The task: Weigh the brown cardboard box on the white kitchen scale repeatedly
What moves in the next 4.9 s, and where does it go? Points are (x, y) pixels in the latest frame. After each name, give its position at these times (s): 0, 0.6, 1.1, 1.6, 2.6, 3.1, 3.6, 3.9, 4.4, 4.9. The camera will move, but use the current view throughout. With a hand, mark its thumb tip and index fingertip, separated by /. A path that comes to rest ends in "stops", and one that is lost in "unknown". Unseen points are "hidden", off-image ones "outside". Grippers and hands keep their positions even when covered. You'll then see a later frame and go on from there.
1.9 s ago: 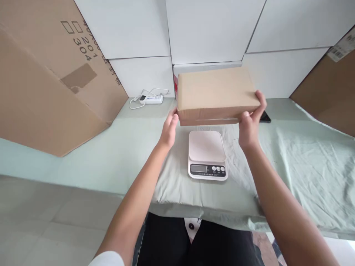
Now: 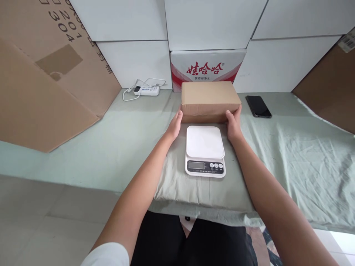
small brown cardboard box: (210, 102) (220, 126) (217, 129) (217, 127) (214, 127) (214, 126) (213, 127) (215, 128) (216, 93) (210, 104)
right hand: (225, 112)/(231, 100) (241, 148)/(265, 123) (239, 149)/(255, 126) (261, 145)/(264, 129) (262, 142)/(256, 129) (260, 141)/(251, 129) (261, 142)/(252, 129) (263, 143)/(253, 130) (247, 113)/(257, 94) (232, 111)/(238, 97)

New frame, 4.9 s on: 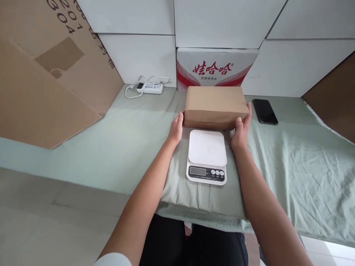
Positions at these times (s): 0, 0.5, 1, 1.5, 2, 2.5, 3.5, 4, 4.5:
small brown cardboard box: (215, 108) (215, 106) (214, 107) (222, 103) (224, 134) (225, 104) (217, 109) stops
left hand: (180, 110)/(189, 109) (181, 110)/(185, 107) (185, 112)/(189, 108) (185, 121)/(186, 108) (178, 152)/(183, 132) (178, 121)/(185, 104) (189, 114)/(191, 108) (191, 114)/(193, 111) (186, 112)/(189, 109)
right hand: (238, 118)/(245, 102) (240, 115)/(246, 102) (233, 117)/(239, 103) (244, 126)/(264, 100) (251, 156)/(264, 134) (252, 130)/(269, 106) (237, 120)/(234, 111) (240, 115)/(234, 108) (238, 118)/(238, 106)

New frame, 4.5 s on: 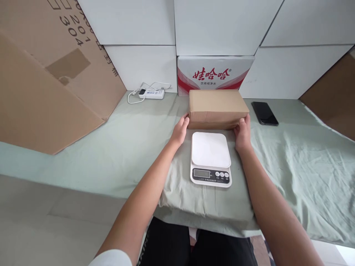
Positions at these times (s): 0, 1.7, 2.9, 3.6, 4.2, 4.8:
small brown cardboard box: (217, 109) (232, 102) (217, 109) (217, 110) (218, 109) (231, 132)
left hand: (188, 116)/(190, 113) (187, 116)/(192, 111) (186, 116)/(193, 114) (187, 116)/(192, 114) (189, 118)/(193, 113) (183, 161)/(190, 141)
right hand: (239, 120)/(238, 108) (249, 121)/(269, 96) (234, 124)/(238, 110) unknown

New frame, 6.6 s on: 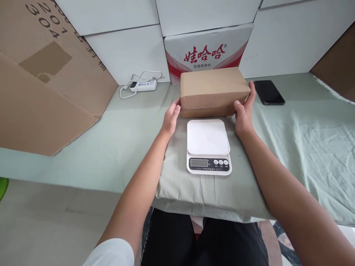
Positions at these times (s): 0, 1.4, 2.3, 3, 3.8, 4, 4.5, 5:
small brown cardboard box: (214, 92) (216, 93) (228, 117) (223, 118) (213, 90) (214, 91) stops
left hand: (179, 104)/(185, 98) (183, 104)/(188, 102) (172, 150)/(182, 129) (172, 144)/(183, 128) (176, 99)/(184, 97) (178, 100)/(186, 97) (175, 99)/(179, 97) (171, 100)/(176, 94)
right hand: (233, 99)/(246, 79) (234, 103)/(244, 84) (246, 153)/(285, 116) (250, 148)/(279, 115) (234, 100)/(244, 79) (235, 97)/(242, 79) (236, 99)/(246, 80) (239, 97)/(246, 81)

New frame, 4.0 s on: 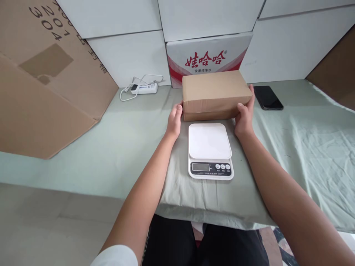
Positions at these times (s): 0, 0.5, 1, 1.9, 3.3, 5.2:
small brown cardboard box: (215, 95) (214, 98) (214, 98) (214, 98) (224, 122) (218, 95)
left hand: (180, 104)/(187, 101) (177, 103)/(180, 100) (173, 103)/(177, 98) (175, 104)/(180, 99) (171, 142)/(184, 130) (184, 105)/(186, 99)
right hand: (236, 102)/(242, 85) (237, 103)/(246, 86) (239, 102)/(246, 87) (240, 102)/(243, 90) (253, 149)/(273, 119) (235, 108)/(251, 87)

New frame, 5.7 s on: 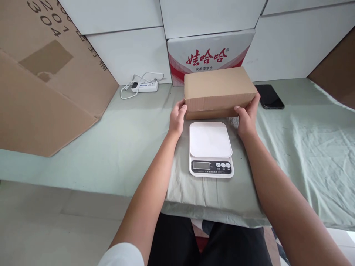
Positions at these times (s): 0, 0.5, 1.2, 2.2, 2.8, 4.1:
small brown cardboard box: (219, 93) (216, 96) (216, 97) (225, 117) (225, 121) (217, 95)
left hand: (185, 103)/(188, 100) (185, 101)/(187, 101) (182, 101)/(187, 104) (180, 138)/(187, 125) (179, 137)/(186, 125) (182, 102)/(189, 103)
right hand: (233, 107)/(245, 89) (232, 109)/(243, 91) (231, 110)/(243, 91) (247, 141)/(274, 115) (255, 142)/(275, 119) (234, 111)/(240, 94)

